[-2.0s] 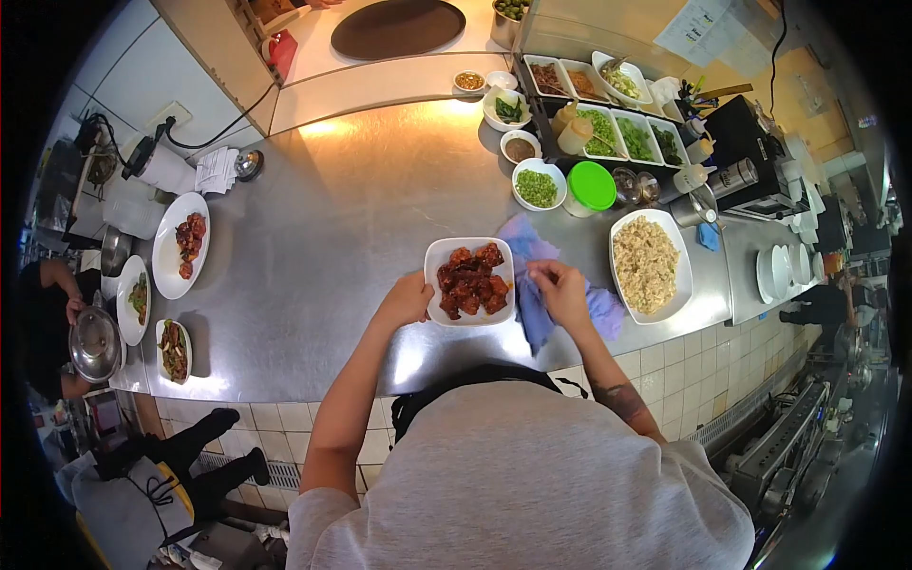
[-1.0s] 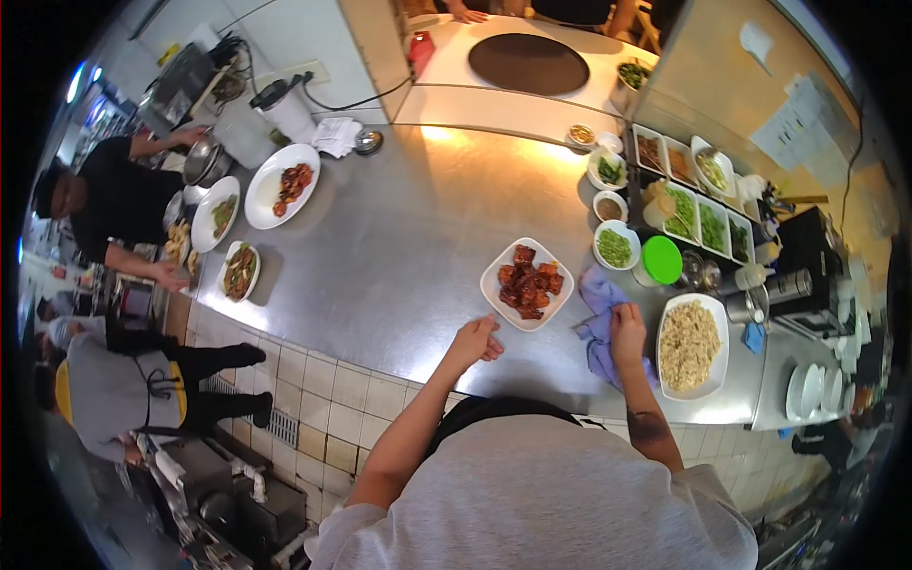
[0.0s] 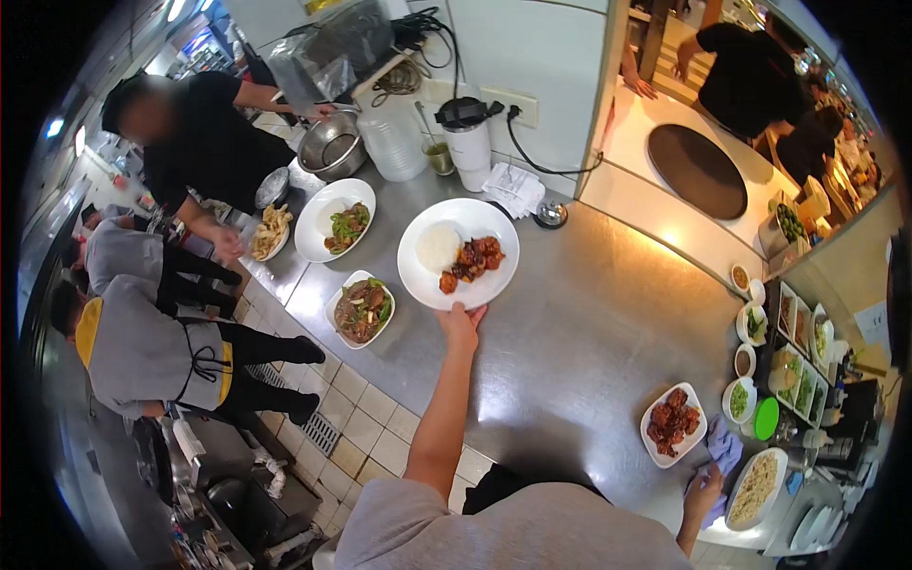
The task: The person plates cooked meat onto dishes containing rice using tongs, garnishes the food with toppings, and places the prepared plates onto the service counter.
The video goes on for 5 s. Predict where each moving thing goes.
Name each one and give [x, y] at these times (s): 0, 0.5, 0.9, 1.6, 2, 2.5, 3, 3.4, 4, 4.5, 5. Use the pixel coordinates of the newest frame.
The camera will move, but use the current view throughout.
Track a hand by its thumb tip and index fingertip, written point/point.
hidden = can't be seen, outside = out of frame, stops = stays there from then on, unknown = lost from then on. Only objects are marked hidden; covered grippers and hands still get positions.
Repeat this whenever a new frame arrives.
square white bowl of glazed chicken: [673, 425] [674, 410] [678, 379] stops
round white plate with rice and chicken: [459, 254] [527, 409] [604, 475] [675, 476] stops
metal tongs: hidden hidden hidden hidden hidden [818, 469] [832, 479] [820, 477] [810, 473] [743, 505] [740, 500]
left hand: [463, 303]/[450, 289] [484, 451]/[482, 432] [568, 520]/[563, 499] [636, 534]/[637, 528] [564, 532]/[565, 526] [539, 535]/[535, 523] [537, 542]/[538, 533] [538, 542]/[539, 532] [538, 542]/[537, 533] [540, 541]/[540, 532] [544, 546]/[543, 537]
right hand: [701, 478]/[714, 463] [672, 462]/[673, 436] [700, 478]/[703, 451] [785, 499]/[792, 483] [818, 467]/[819, 472] [820, 471]/[823, 474] [829, 488]/[832, 486] [819, 484]/[822, 478] [810, 485]/[813, 477] [751, 512]/[755, 503] [747, 505]/[749, 497]

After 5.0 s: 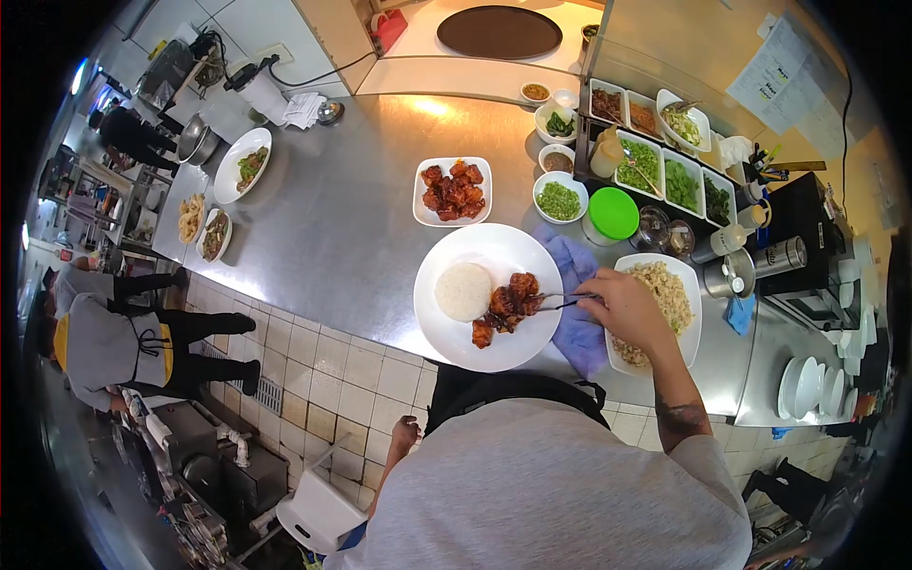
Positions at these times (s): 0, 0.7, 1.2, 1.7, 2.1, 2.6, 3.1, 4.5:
metal tongs: [566, 299] [547, 274] [570, 265] [574, 257] [564, 272] [579, 260] [569, 276] [569, 283]
right hand: [585, 306]/[587, 296] [563, 275]/[563, 268] [598, 264]/[596, 262] [605, 256]/[603, 258] [589, 269]/[587, 269] [606, 258]/[605, 259] [594, 274]/[592, 276] [594, 289]/[593, 279]

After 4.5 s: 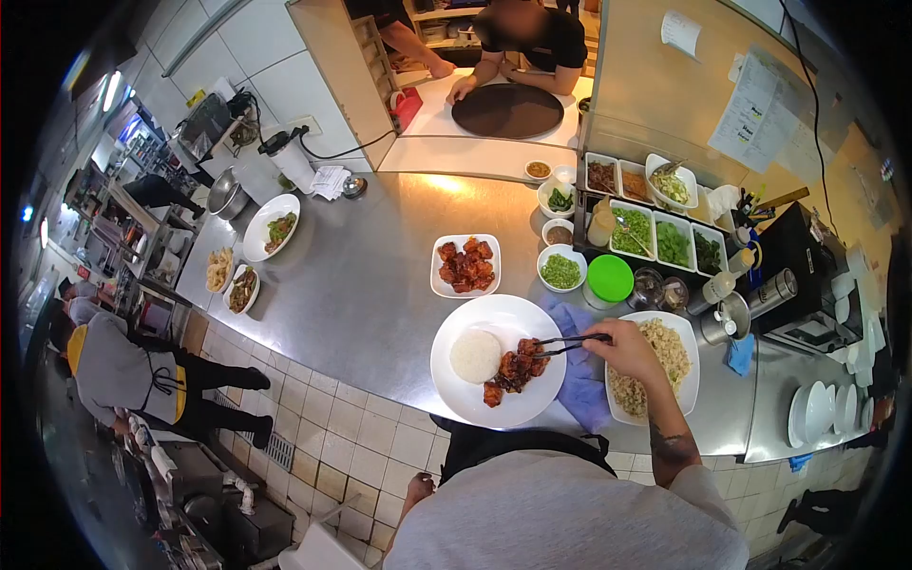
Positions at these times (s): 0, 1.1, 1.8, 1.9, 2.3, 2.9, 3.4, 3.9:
square white bowl of glazed chicken: [466, 266] [466, 266] [465, 263] [463, 263] [408, 276] [389, 327] [395, 335] [395, 335]
metal tongs: [567, 342] [514, 276] [601, 313] [600, 315] [590, 315] [573, 318] [563, 314] [564, 321]
left hand: [429, 481]/[428, 475] [410, 460]/[407, 457] [434, 282]/[444, 282] [435, 287]/[444, 283] [413, 310]/[403, 307] [395, 361]/[386, 356] [374, 382]/[388, 383] [378, 378]/[396, 383]
right hand: [590, 346]/[589, 337] [526, 282]/[532, 281] [621, 328]/[619, 327] [618, 332]/[616, 331] [612, 333]/[610, 331] [598, 329]/[597, 324] [591, 328]/[589, 326] [591, 334]/[588, 329]

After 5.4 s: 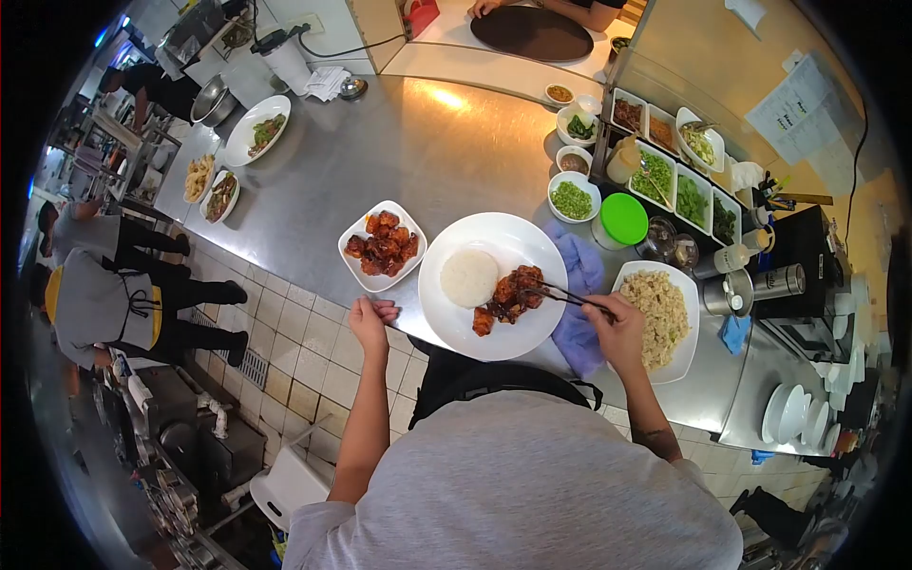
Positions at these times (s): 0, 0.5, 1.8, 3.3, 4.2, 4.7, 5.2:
square white bowl of glazed chicken: [382, 247] [382, 247] [432, 283] [449, 282] [390, 289] [449, 301] [452, 300]
metal tongs: [567, 296] [574, 293] [514, 274] [474, 199] [428, 219] [476, 240] [480, 224]
glazed chicken piece: [527, 282] [535, 278] [456, 271] hidden hidden hidden hidden
left hand: [362, 296]/[377, 301] [362, 295]/[375, 297] [402, 327]/[403, 300] [415, 321]/[419, 295] [374, 335]/[368, 309] [411, 339]/[408, 301] [416, 338]/[417, 305]
right hand: [586, 310]/[589, 301] [593, 306]/[597, 300] [553, 274]/[547, 283] [508, 189]/[500, 176] [472, 211]/[461, 195] [501, 230]/[495, 219] [508, 213]/[507, 209]

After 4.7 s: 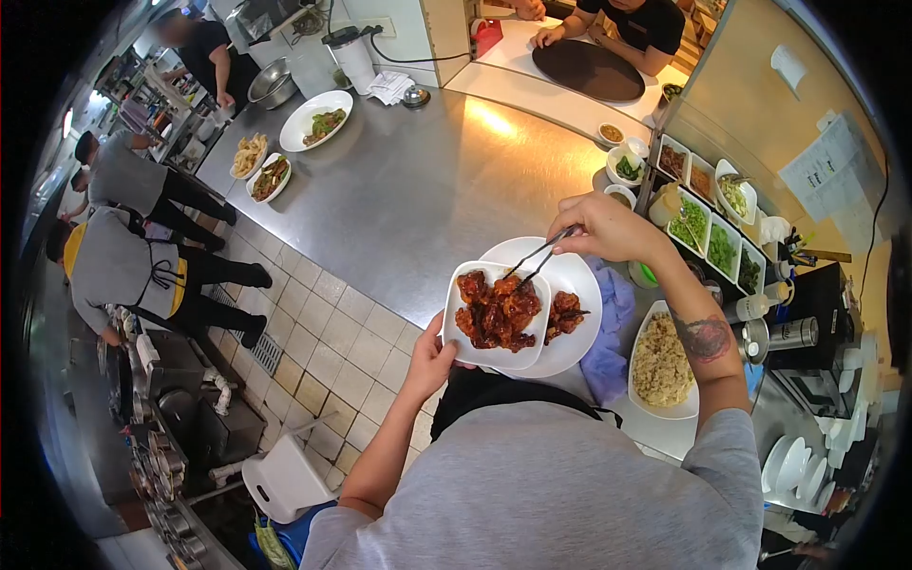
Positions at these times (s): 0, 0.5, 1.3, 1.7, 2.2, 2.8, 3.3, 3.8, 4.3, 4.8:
square white bowl of glazed chicken: [496, 313] [498, 313] [504, 307] [496, 301] [488, 296] [483, 298] [433, 300] [443, 305] [444, 307] [458, 305]
metal tongs: [537, 258] [542, 245] [529, 276] [555, 274] [542, 311] [567, 271] [593, 301] [598, 297] [537, 320] [484, 336]
glazed chicken piece: hidden hidden hidden hidden [512, 316] [526, 283] [563, 315] [568, 304] hidden hidden
left hand: [454, 344]/[456, 307] [458, 344]/[464, 313] [464, 338]/[469, 307] [459, 334]/[462, 304] [454, 328]/[457, 303] [452, 334]/[452, 305] [411, 339]/[411, 316] [421, 340]/[420, 320] [424, 349]/[420, 325] [437, 347]/[434, 324]
right hand: [561, 252]/[556, 242] [569, 238]/[568, 235] [563, 277]/[555, 265] [586, 278]/[579, 263] [562, 320]/[567, 307] [613, 276]/[610, 260] [622, 304]/[615, 291] [624, 301]/[617, 286] [567, 332]/[568, 317] [509, 351]/[507, 335]

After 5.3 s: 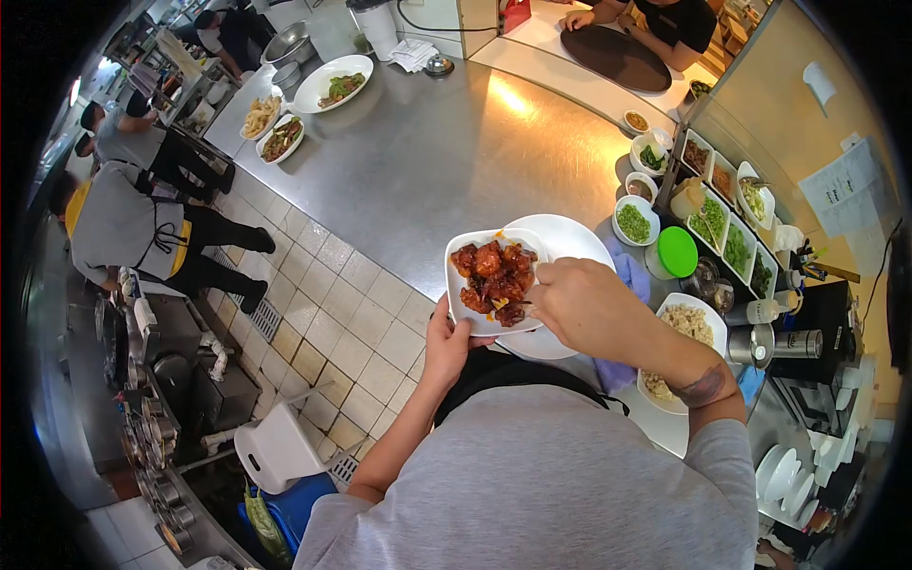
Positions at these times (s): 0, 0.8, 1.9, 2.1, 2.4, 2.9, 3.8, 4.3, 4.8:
square white bowl of glazed chicken: [497, 281] [495, 277] [513, 281] [512, 280] [507, 279] [448, 275] [428, 306] [454, 331] [508, 331]
round white plate with rice and chicken: [549, 278] [549, 278] [549, 278] [549, 278] [549, 278] [549, 278] [549, 278] [520, 228] [504, 209]
purple-blue cloth: [627, 299] [627, 299] [627, 299] [627, 299] [627, 299] [627, 299] [627, 299] [627, 299] [614, 312]
metal tongs: [530, 295] [555, 291] [568, 293] [582, 269] [590, 256] [816, 333] hidden hidden hidden
left hand: [467, 320]/[466, 292] [469, 318]/[469, 293] [483, 319]/[480, 288] [479, 316]/[479, 285] [471, 314]/[472, 285] [430, 316]/[420, 293] [405, 348]/[402, 321] [419, 358]/[425, 336] [468, 349]/[479, 327]
right hand: [544, 313]/[552, 308] [577, 305]/[581, 294] [587, 308]/[592, 299] [612, 287]/[617, 275] [619, 274]/[624, 257] [813, 356]/[815, 355] [612, 363]/[608, 356] [562, 301]/[564, 294] [628, 354]/[630, 354]

